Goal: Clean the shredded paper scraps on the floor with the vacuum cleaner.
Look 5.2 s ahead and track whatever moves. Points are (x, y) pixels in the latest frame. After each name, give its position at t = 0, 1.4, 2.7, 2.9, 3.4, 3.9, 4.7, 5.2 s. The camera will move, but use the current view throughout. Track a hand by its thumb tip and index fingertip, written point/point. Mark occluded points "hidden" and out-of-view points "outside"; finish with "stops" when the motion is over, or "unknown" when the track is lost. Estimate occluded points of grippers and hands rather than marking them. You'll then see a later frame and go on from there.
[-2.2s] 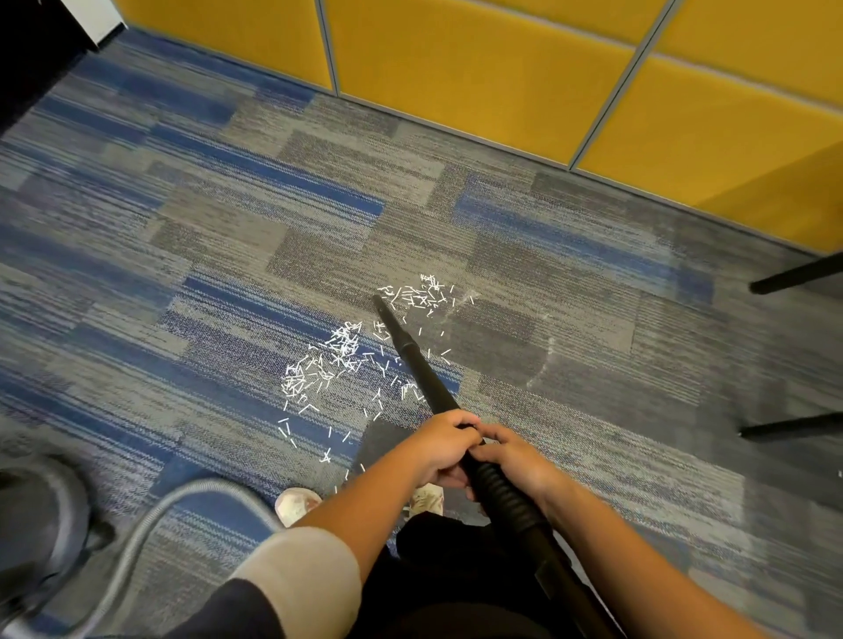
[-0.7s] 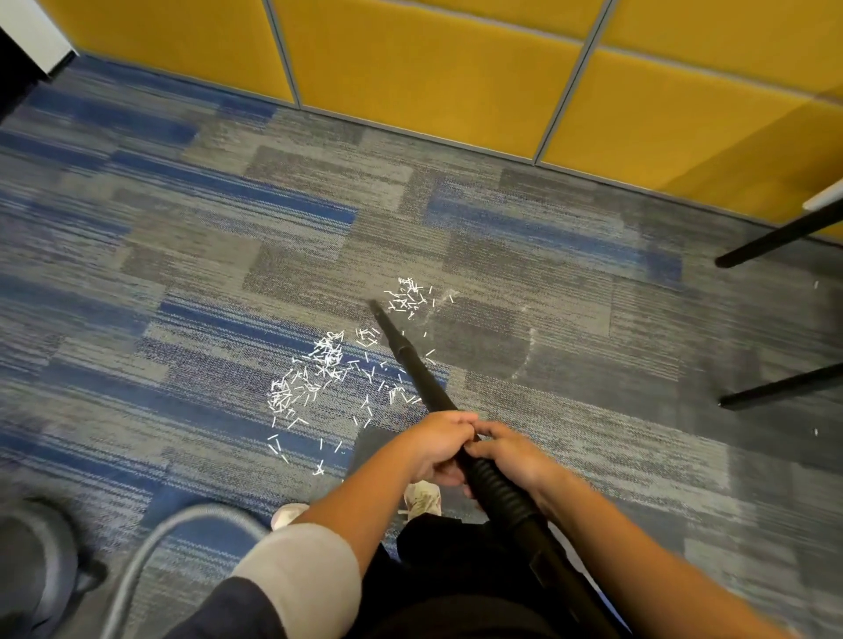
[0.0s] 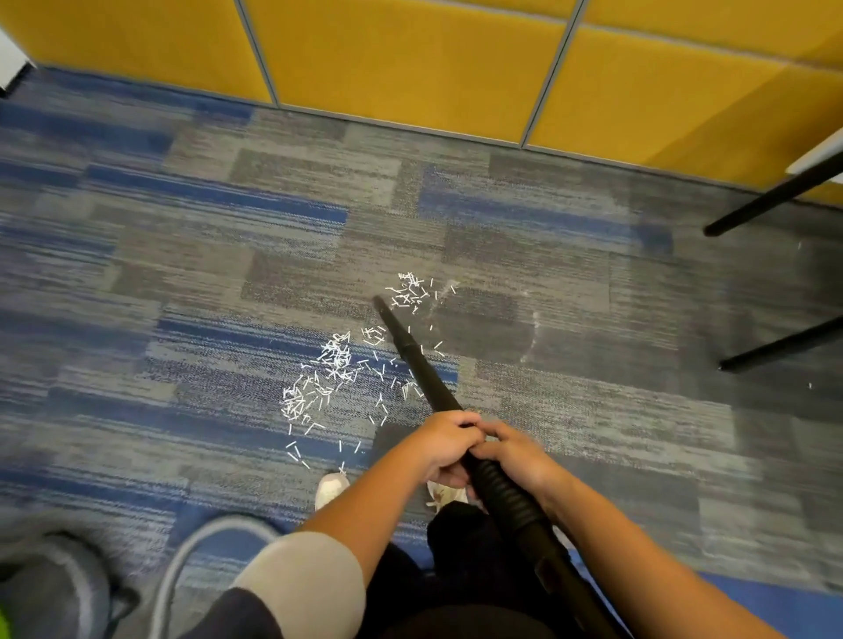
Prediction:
black vacuum wand with crevice nozzle: (483, 473) (405, 464) (470, 465) (479, 468) (412, 446) (417, 446) (459, 472) (429, 474)
left hand: (480, 437)/(491, 418) (415, 427)/(416, 390) (483, 422)/(459, 378) (495, 431)/(508, 407) (424, 397)/(426, 367) (428, 401)/(435, 373) (480, 432)/(486, 403) (445, 424)/(448, 394)
right hand: (470, 455)/(460, 431) (399, 456)/(401, 425) (460, 423)/(451, 415) (471, 428)/(459, 418) (401, 405)/(390, 394) (404, 406)/(393, 403) (454, 431)/(444, 420) (420, 434)/(407, 432)

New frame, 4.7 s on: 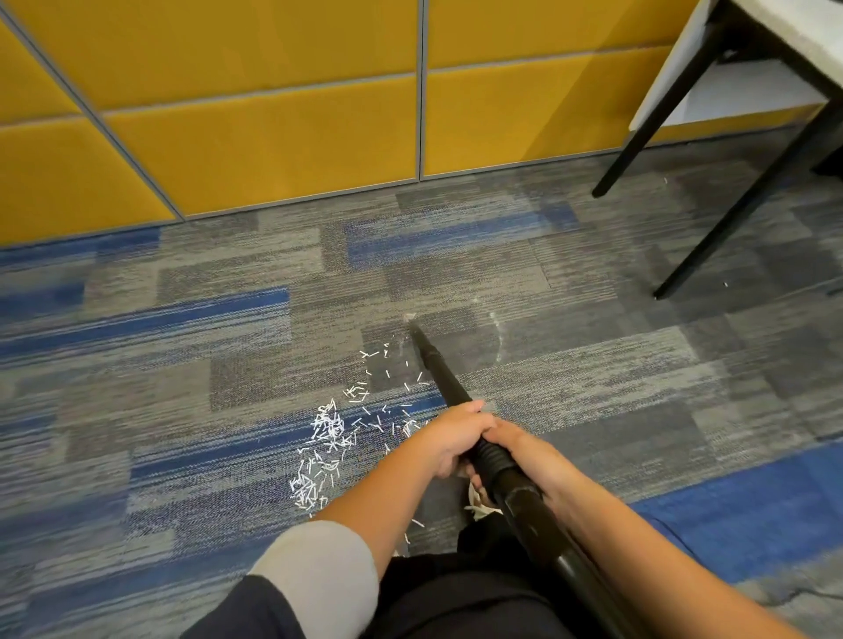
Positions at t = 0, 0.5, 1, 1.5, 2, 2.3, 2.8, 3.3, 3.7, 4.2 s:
black vacuum wand with crevice nozzle: (495, 466) (471, 479) (467, 509) (463, 514) (463, 510) (447, 504) (475, 503) (472, 524) (478, 536) (447, 550)
left hand: (497, 425)/(490, 400) (466, 431)/(457, 406) (460, 465)/(441, 428) (456, 468)/(433, 431) (445, 453)/(448, 445) (424, 468)/(424, 439) (466, 467)/(441, 449) (462, 489)/(449, 473) (467, 499)/(448, 476) (431, 518)/(417, 498)
right hand: (477, 432)/(464, 428) (451, 447)/(439, 451) (442, 480)/(430, 478) (437, 483)/(428, 479) (433, 473)/(412, 461) (403, 449)/(396, 462) (439, 459)/(418, 439) (430, 483)/(413, 459) (434, 492)/(418, 465) (399, 509)/(383, 482)

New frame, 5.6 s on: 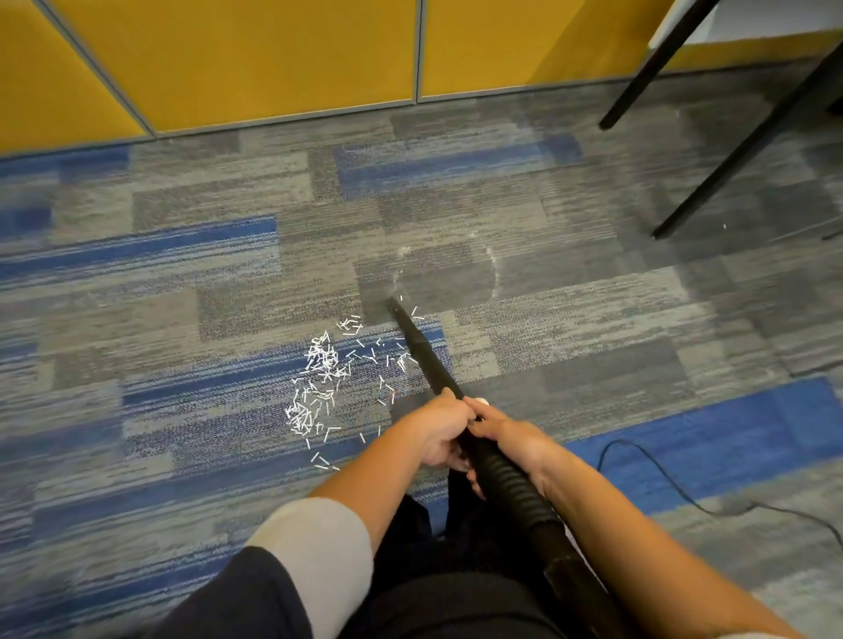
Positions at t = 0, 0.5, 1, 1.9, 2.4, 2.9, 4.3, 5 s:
black vacuum wand with crevice nozzle: (491, 466) (506, 463) (507, 466) (424, 418) (479, 347) (486, 361) (501, 371) (507, 347)
left hand: (468, 413)/(455, 391) (487, 407)/(475, 389) (491, 413)/(480, 382) (385, 380)/(367, 365) (425, 339)/(417, 336) (438, 361)/(424, 357) (460, 367)/(441, 371) (468, 341)/(450, 339)
right hand: (466, 426)/(457, 395) (481, 417)/(473, 386) (483, 419)/(474, 387) (383, 408)/(362, 372) (435, 361)/(398, 345) (452, 381)/(408, 372) (477, 388)/(432, 379) (482, 360)/(442, 349)

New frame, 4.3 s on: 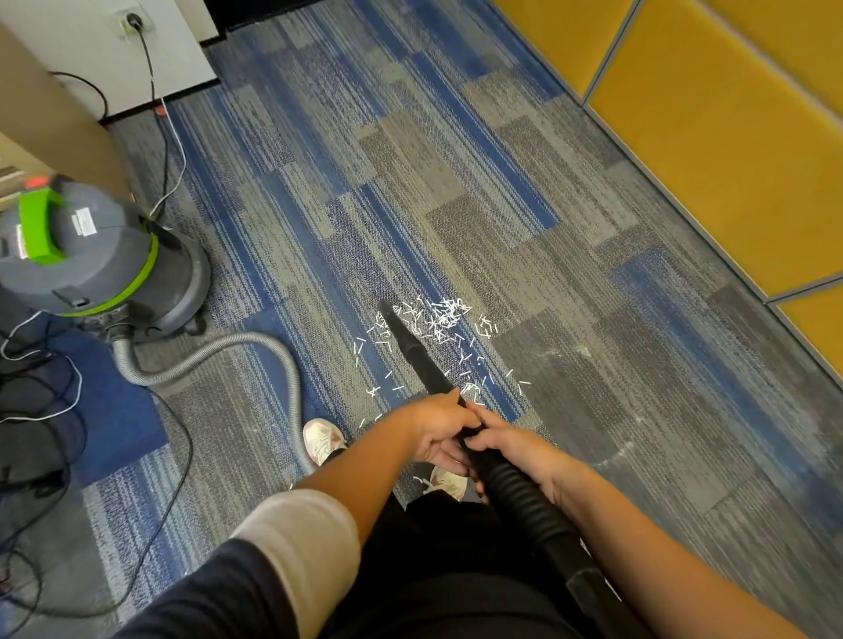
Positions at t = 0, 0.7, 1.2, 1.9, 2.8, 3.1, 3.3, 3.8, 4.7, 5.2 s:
black vacuum wand with crevice nozzle: (491, 468) (520, 468) (500, 465) (525, 461) (519, 467) (514, 473) (507, 473) (512, 476) (312, 487) (337, 509)
left hand: (479, 420)/(469, 406) (509, 421)/(505, 404) (488, 415)/(479, 401) (513, 408)/(508, 389) (501, 418)/(498, 403) (492, 421)/(488, 396) (486, 423)/(479, 404) (490, 424)/(487, 403) (337, 434)/(351, 401) (357, 454)/(368, 443)
right hand: (464, 443)/(458, 398) (495, 441)/(491, 399) (473, 436)/(467, 392) (496, 431)/(492, 388) (488, 446)/(471, 415) (481, 453)/(462, 418) (475, 454)/(457, 414) (482, 455)/(464, 415) (296, 457)/(302, 420) (322, 476)/(347, 433)

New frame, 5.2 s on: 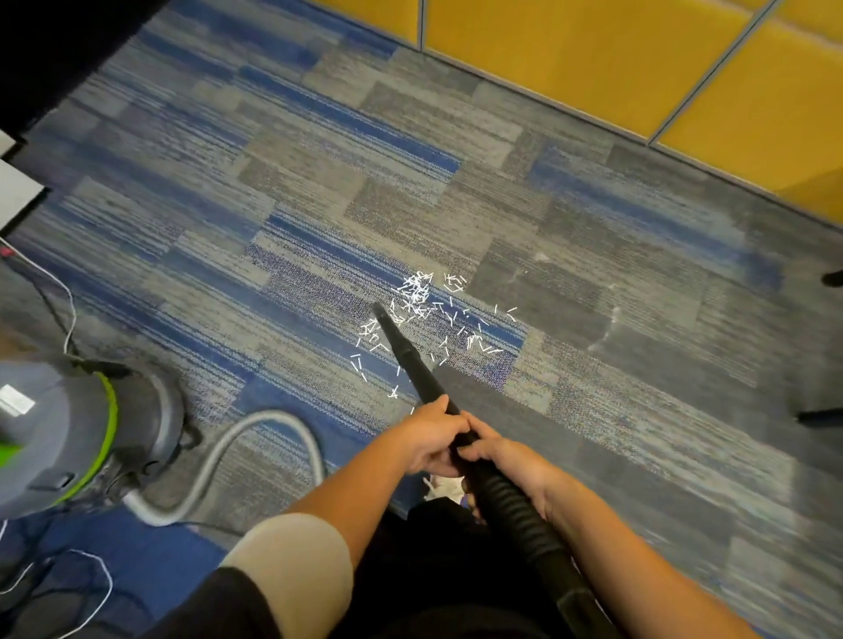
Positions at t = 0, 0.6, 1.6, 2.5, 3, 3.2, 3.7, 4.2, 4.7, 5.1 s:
black vacuum wand with crevice nozzle: (482, 477) (505, 461) (482, 481) (508, 507) (502, 509) (495, 516) (501, 515) (509, 530) (507, 535) (508, 524)
left hand: (465, 426)/(465, 414) (488, 412)/(492, 398) (459, 433)/(452, 409) (487, 461)/(479, 425) (478, 461)/(472, 430) (470, 466)/(465, 435) (475, 465)/(468, 433) (478, 481)/(472, 449) (474, 480)/(494, 491) (475, 468)/(461, 441)
right hand: (457, 457)/(447, 414) (485, 437)/(481, 394) (454, 465)/(444, 419) (485, 495)/(470, 444) (477, 499)/(464, 445) (469, 504)/(455, 452) (476, 504)/(462, 451) (483, 518)/(466, 464) (476, 517)/(458, 472) (473, 512)/(451, 479)

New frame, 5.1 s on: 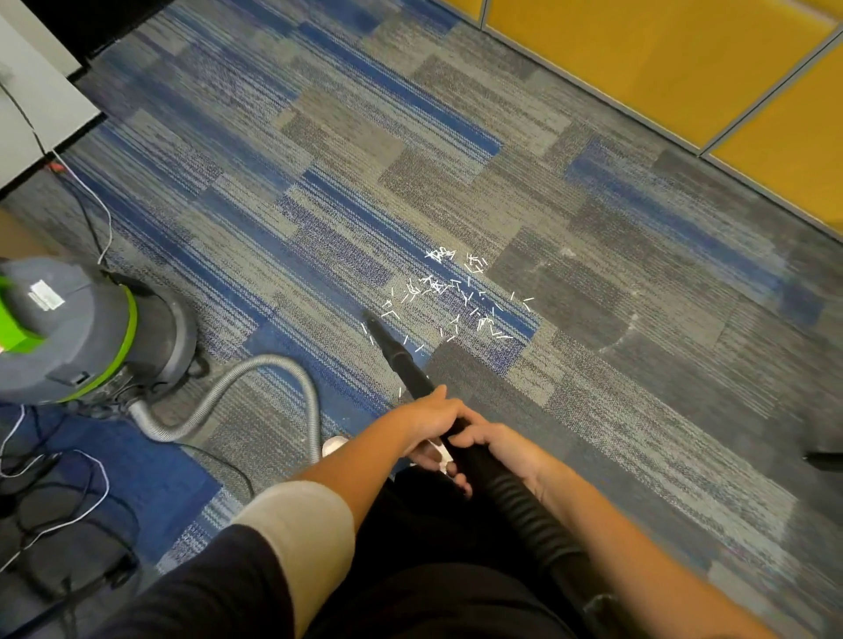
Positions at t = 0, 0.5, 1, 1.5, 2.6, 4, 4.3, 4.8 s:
black vacuum wand with crevice nozzle: (483, 469) (481, 475) (495, 480) (484, 489) (483, 451) (515, 452) (516, 447) (508, 427)
left hand: (461, 413)/(453, 391) (458, 410)/(462, 395) (474, 419)/(471, 405) (469, 432)/(457, 409) (468, 397)/(458, 380) (515, 413)/(509, 381) (514, 408)/(509, 374) (501, 386)/(497, 354)
right hand: (451, 448)/(436, 415) (442, 447)/(426, 414) (458, 458)/(440, 423) (455, 471)/(438, 440) (457, 430)/(447, 392) (499, 431)/(496, 383) (498, 423)/(496, 376) (488, 404)/(485, 359)

